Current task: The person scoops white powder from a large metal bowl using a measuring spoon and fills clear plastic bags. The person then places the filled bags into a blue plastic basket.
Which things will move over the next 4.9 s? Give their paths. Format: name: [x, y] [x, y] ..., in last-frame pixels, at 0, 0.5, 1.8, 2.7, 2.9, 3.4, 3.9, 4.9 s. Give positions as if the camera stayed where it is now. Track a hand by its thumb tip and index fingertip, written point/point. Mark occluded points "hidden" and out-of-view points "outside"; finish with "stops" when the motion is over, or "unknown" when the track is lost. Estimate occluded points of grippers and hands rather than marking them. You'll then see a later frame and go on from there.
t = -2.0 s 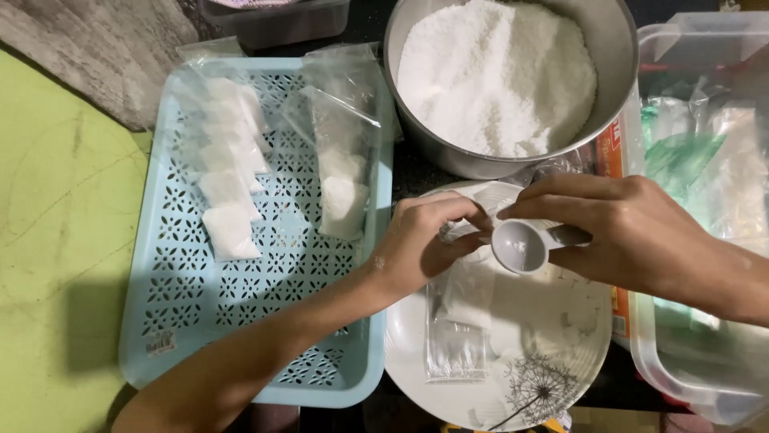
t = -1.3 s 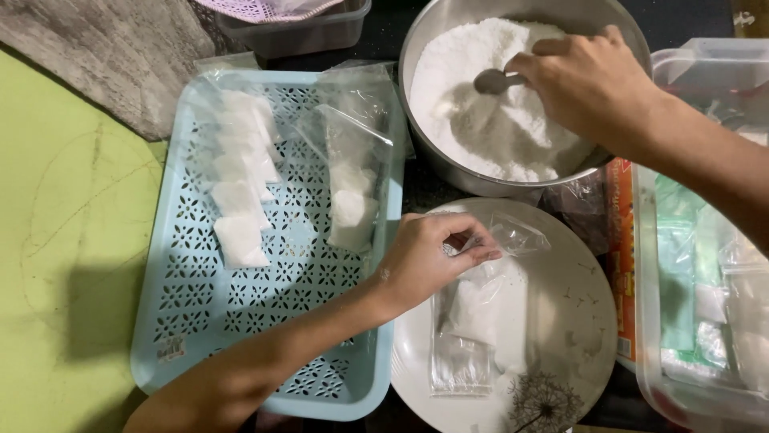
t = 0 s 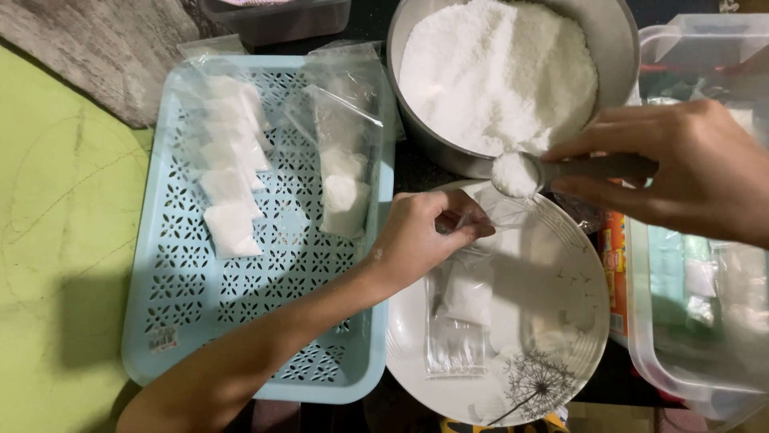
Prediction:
gray measuring spoon: [543, 172] [535, 188] [488, 103] [525, 122] [530, 128] [535, 163] [536, 172] [527, 93]
left hand: [492, 234]/[474, 223] [494, 232]/[485, 212] [491, 232]/[486, 208] [492, 235]/[486, 214] [490, 235]/[483, 212] stops
right hand: [564, 185]/[548, 162] [552, 193]/[549, 175] [516, 83]/[493, 90] [556, 117]/[539, 114] [555, 135]/[543, 129] [555, 179]/[544, 155] [551, 184]/[556, 161] [555, 88]/[541, 79]

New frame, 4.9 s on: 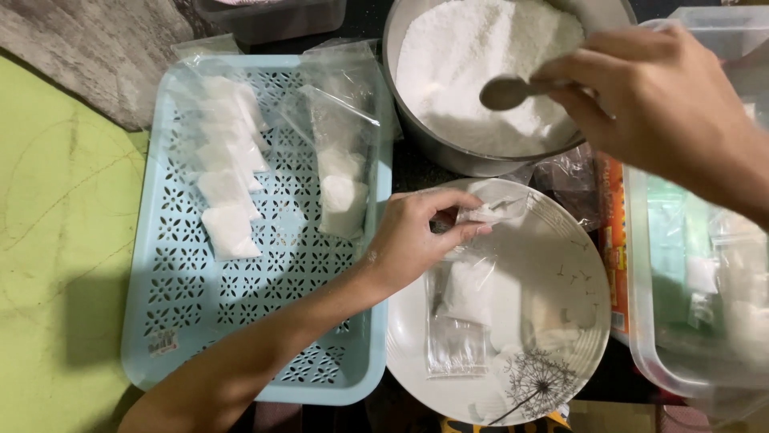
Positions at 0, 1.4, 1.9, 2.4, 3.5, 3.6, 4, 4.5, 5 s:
gray measuring spoon: [526, 89] [538, 148] [531, 177] [529, 177] [540, 223] [546, 207] [512, 56] [484, 110] [527, 111]
right hand: [554, 84]/[541, 75] [555, 161]/[550, 135] [547, 182]/[551, 159] [558, 175]/[543, 167] [539, 230]/[525, 206] [547, 219]/[531, 196] [540, 70]/[528, 40] [499, 111]/[493, 103] [551, 113]/[543, 106]

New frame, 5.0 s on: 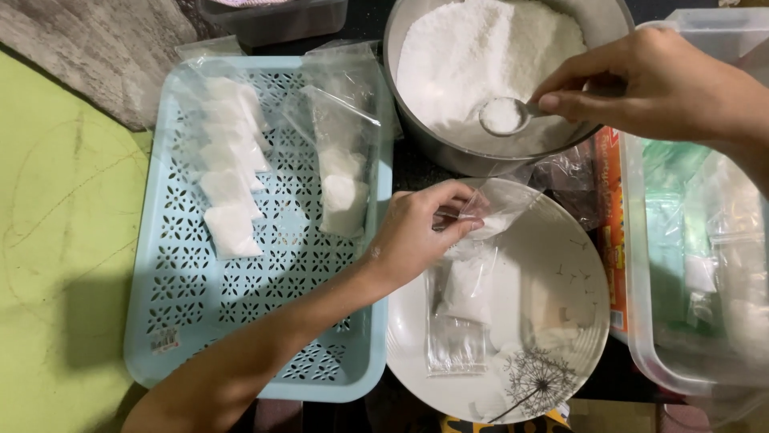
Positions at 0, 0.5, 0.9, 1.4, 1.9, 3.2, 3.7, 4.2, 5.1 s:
gray measuring spoon: [526, 111] [542, 148] [543, 163] [541, 171] [486, 53] [544, 139] [538, 161] [539, 163] [581, 175]
left hand: [480, 227]/[482, 201] [473, 224]/[476, 201] [483, 221]/[479, 203] [481, 220]/[480, 201] [479, 228]/[477, 201] [477, 225]/[474, 198] [475, 222]/[476, 201] [475, 223]/[476, 199] [487, 222]/[496, 226]
right hand: [549, 112]/[542, 105] [559, 159]/[555, 135] [554, 166]/[568, 148] [572, 166]/[564, 154] [506, 38]/[494, 34] [569, 142]/[560, 124] [555, 168]/[560, 149] [559, 167]/[565, 158] [558, 199]/[562, 180]

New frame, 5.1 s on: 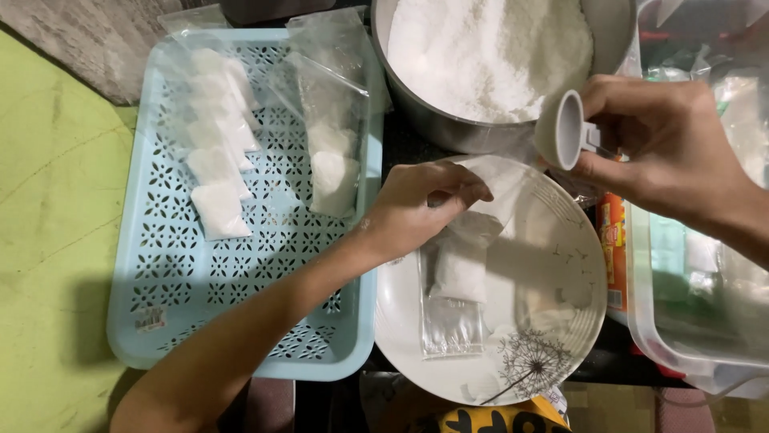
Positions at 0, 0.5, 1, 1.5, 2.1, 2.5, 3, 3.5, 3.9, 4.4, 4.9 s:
gray measuring spoon: [577, 133] [553, 182] [656, 127] [640, 134] [597, 177] [604, 152] [554, 179] [531, 194] [526, 198] [510, 215] [483, 220]
clear plastic bag with white powder: [469, 237] [467, 239] [479, 226] [497, 206] [493, 210] [490, 191] [441, 162] [320, 158] [327, 187] [327, 197] [329, 199]
left hand: [479, 189]/[489, 194] [481, 208]/[493, 200] [488, 226]/[495, 212] [483, 239]/[498, 213] [486, 252]/[499, 216] [483, 202]/[486, 191] [434, 125]/[445, 121] [318, 116]/[317, 114] [331, 161]/[332, 160] [318, 119]/[338, 118] [442, 164]/[449, 139]
right hand: [552, 160]/[557, 140] [516, 204]/[515, 192] [559, 168]/[571, 140] [543, 185]/[554, 166] [530, 201]/[531, 188] [531, 184]/[534, 173] [517, 190]/[502, 145] [501, 206]/[485, 175] [508, 202]/[486, 180] [510, 217]/[486, 196] [497, 223]/[480, 208]

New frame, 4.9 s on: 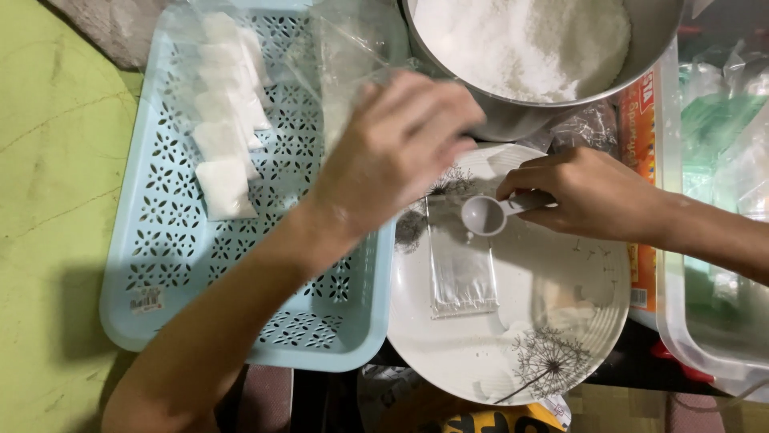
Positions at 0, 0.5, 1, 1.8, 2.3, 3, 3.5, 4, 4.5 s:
gray measuring spoon: [503, 209] [492, 230] [490, 214] [493, 218] [491, 217] [495, 202] [514, 207] [564, 182] [548, 170]
stack of empty clear plastic bags: [461, 257] [461, 257] [489, 271] [487, 265] [481, 265] [470, 249] [469, 245] [474, 270] [490, 279]
empty clear plastic bag: hidden hidden hidden hidden [516, 247] [507, 228] [503, 244] [547, 230] [506, 189]
left hand: [471, 141]/[483, 112] [466, 206]/[499, 197] [476, 213]/[500, 192] [476, 215]/[492, 198] [481, 203]/[499, 186] [457, 177]/[496, 167] [463, 210]/[493, 179] [482, 226]/[476, 219] [457, 133]/[458, 132]
right hand: [518, 213]/[501, 197] [503, 225]/[489, 213] [506, 208]/[512, 205] [515, 255]/[510, 220] [511, 239]/[495, 213] [514, 215]/[501, 209] [526, 220]/[510, 223] [540, 195]/[538, 192] [556, 184]/[531, 196]

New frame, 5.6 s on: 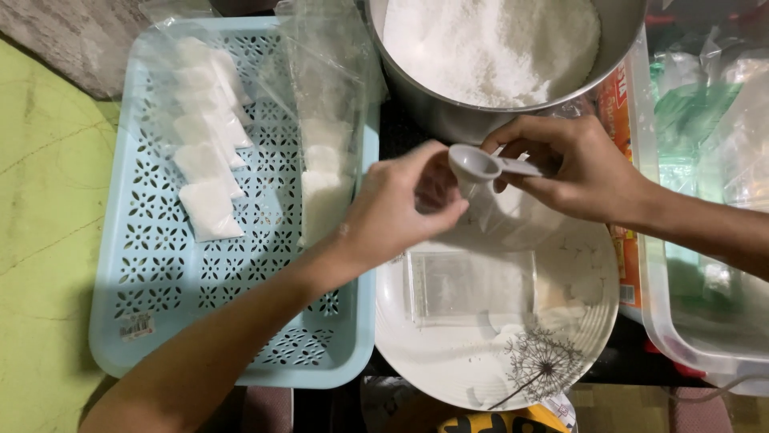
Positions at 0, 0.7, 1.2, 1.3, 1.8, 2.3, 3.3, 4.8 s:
gray measuring spoon: [495, 166] [499, 164] [488, 194] [488, 192] [490, 192] [483, 188] [495, 175] [504, 194]
empty clear plastic bag: [493, 202] [487, 202] [490, 223] [489, 222] [491, 222] [487, 220] [497, 217] [481, 228]
left hand: [466, 203]/[469, 173] [482, 219]/[471, 168] [471, 213]/[472, 190] [478, 218]/[473, 185] [473, 212]/[436, 225] [475, 209]/[441, 208] [470, 201]/[470, 159] [472, 204]/[463, 185]
right hand: [504, 178]/[484, 150] [497, 181]/[500, 169] [499, 193]/[488, 185] [512, 180]/[490, 181] [509, 180]/[492, 182] [507, 175]/[493, 178] [505, 177]/[510, 168] [510, 204]/[483, 195]

